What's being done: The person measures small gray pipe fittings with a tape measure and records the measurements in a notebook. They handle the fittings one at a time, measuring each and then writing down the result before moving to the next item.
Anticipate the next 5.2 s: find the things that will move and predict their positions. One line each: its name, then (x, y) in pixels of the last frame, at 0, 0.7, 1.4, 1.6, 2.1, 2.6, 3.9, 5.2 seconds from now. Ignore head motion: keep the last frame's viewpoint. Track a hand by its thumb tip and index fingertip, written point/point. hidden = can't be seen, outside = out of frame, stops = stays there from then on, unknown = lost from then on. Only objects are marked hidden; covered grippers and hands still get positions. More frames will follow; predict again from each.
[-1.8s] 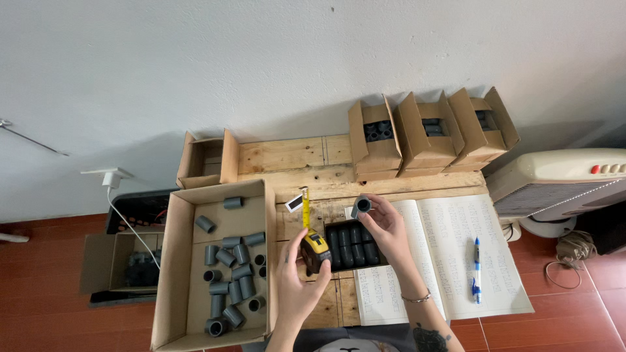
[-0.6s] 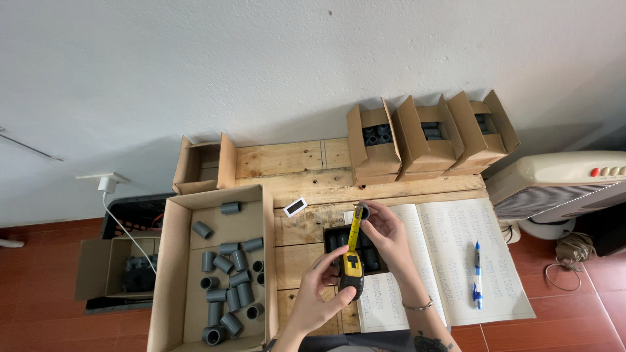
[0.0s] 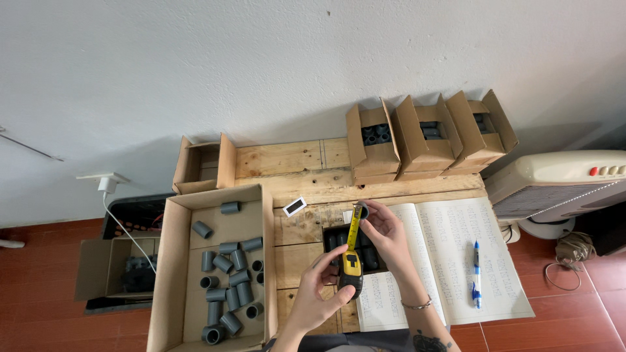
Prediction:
right hand: (360, 221)/(361, 202) (367, 215)/(360, 206) (367, 215)/(360, 211) (367, 215)/(359, 210) (367, 214)/(359, 213) (380, 209)/(370, 211) (379, 209)/(371, 212) (368, 218)/(360, 201)

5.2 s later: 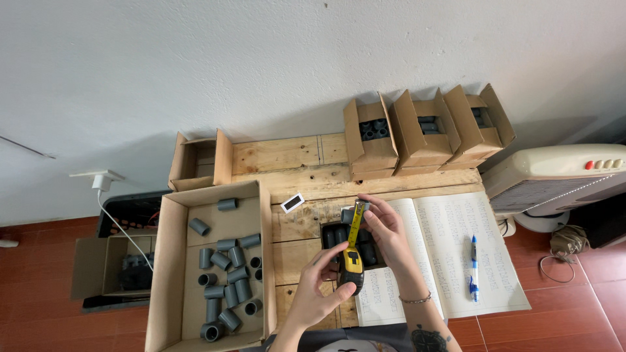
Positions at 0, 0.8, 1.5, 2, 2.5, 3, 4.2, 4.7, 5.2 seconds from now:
gray elbow pipe fitting: (356, 212) (356, 212) (356, 212) (357, 211) (358, 210) (359, 210) (369, 213) stops
right hand: (366, 213)/(358, 197) (366, 214)/(359, 198) (365, 214)/(360, 199) (359, 220)/(364, 207) (360, 220)/(367, 208) (360, 220)/(366, 208) (380, 208)/(365, 202) stops

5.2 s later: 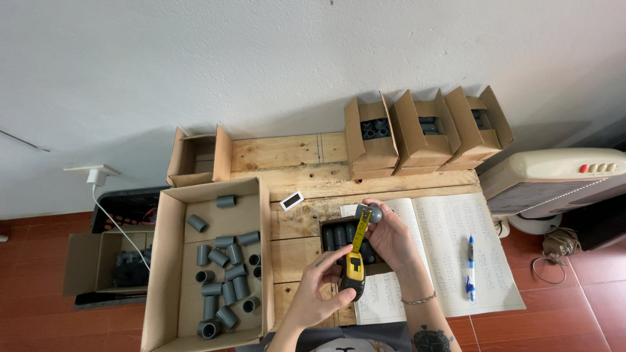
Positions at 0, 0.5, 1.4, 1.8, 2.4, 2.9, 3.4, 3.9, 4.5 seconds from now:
yellow and black tape measure: (353, 274) (353, 274) (353, 272) (353, 272) (353, 272) (303, 246) (298, 250) stops
gray elbow pipe fitting: (370, 213) (368, 212) (358, 206) (358, 206) (358, 206) (369, 211) (367, 236) (374, 243) (381, 251)
left hand: (355, 288)/(354, 247) (354, 289)/(352, 246) (355, 284)/(352, 244) (355, 284)/(352, 243) (355, 284)/(352, 244) (314, 255)/(289, 225) (310, 260)/(299, 234) (333, 264)/(332, 246) (336, 263)/(329, 240)
right hand: (381, 207)/(365, 202) (384, 208)/(373, 205) (369, 216)/(365, 203) (369, 216)/(365, 203) (369, 216)/(366, 204) (386, 213)/(375, 199) (372, 234)/(371, 222) (394, 246)/(387, 251) (444, 241)/(445, 236)

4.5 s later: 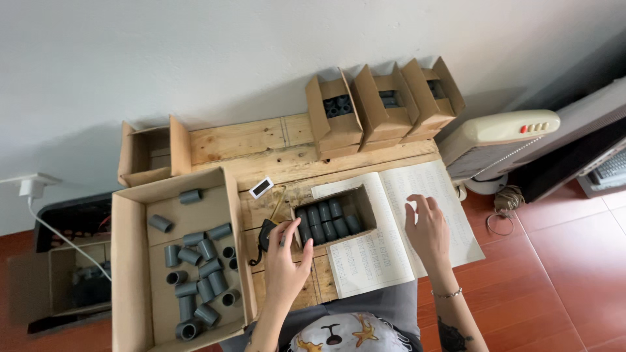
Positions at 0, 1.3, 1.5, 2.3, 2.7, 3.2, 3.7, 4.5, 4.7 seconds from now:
gray elbow pipe fitting: (188, 330) hidden hidden hidden hidden hidden hidden (176, 301) (253, 237)
blue and white pen: hidden (515, 250) (512, 255) (508, 255) (441, 225) stops
left hand: (309, 241)/(300, 219) (313, 245)/(303, 220) (313, 244)/(303, 220) (312, 245)/(302, 220) (312, 244)/(302, 219) (312, 243)/(304, 219) (210, 272)/(208, 263) (191, 300)/(186, 297) (262, 255)/(256, 248)
right hand: (409, 206)/(409, 201) (488, 244)/(490, 246) (487, 245)/(488, 247) (485, 241)/(489, 239) (446, 214)/(440, 205) (449, 212)/(442, 204) (360, 206)/(350, 204) (333, 207)/(324, 205) (298, 234)/(294, 212)

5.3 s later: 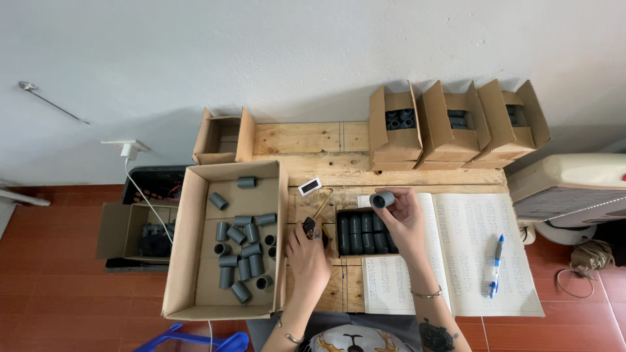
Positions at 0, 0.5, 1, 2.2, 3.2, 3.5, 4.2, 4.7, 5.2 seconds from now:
yellow and black tape measure: (313, 231) (324, 229) (361, 250) stops
left hand: (322, 253)/(316, 219) (338, 238)/(318, 212) (367, 262)/(365, 228) stops
right hand: (375, 205)/(384, 194) (376, 209)/(384, 195) (379, 208)/(380, 190) (379, 207)/(381, 188) (385, 201)/(381, 198) stops

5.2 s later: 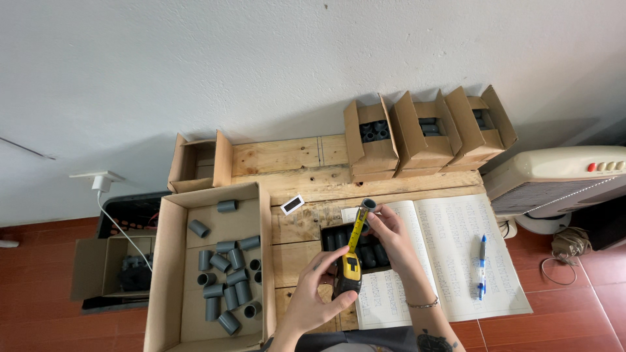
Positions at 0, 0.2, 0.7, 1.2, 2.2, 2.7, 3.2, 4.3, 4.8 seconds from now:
right hand: (369, 215)/(367, 218) (376, 211)/(368, 213) (380, 210)/(373, 213) (380, 210)/(373, 213) (380, 208)/(373, 212) (372, 217)/(361, 202) (369, 217)/(362, 214) stops

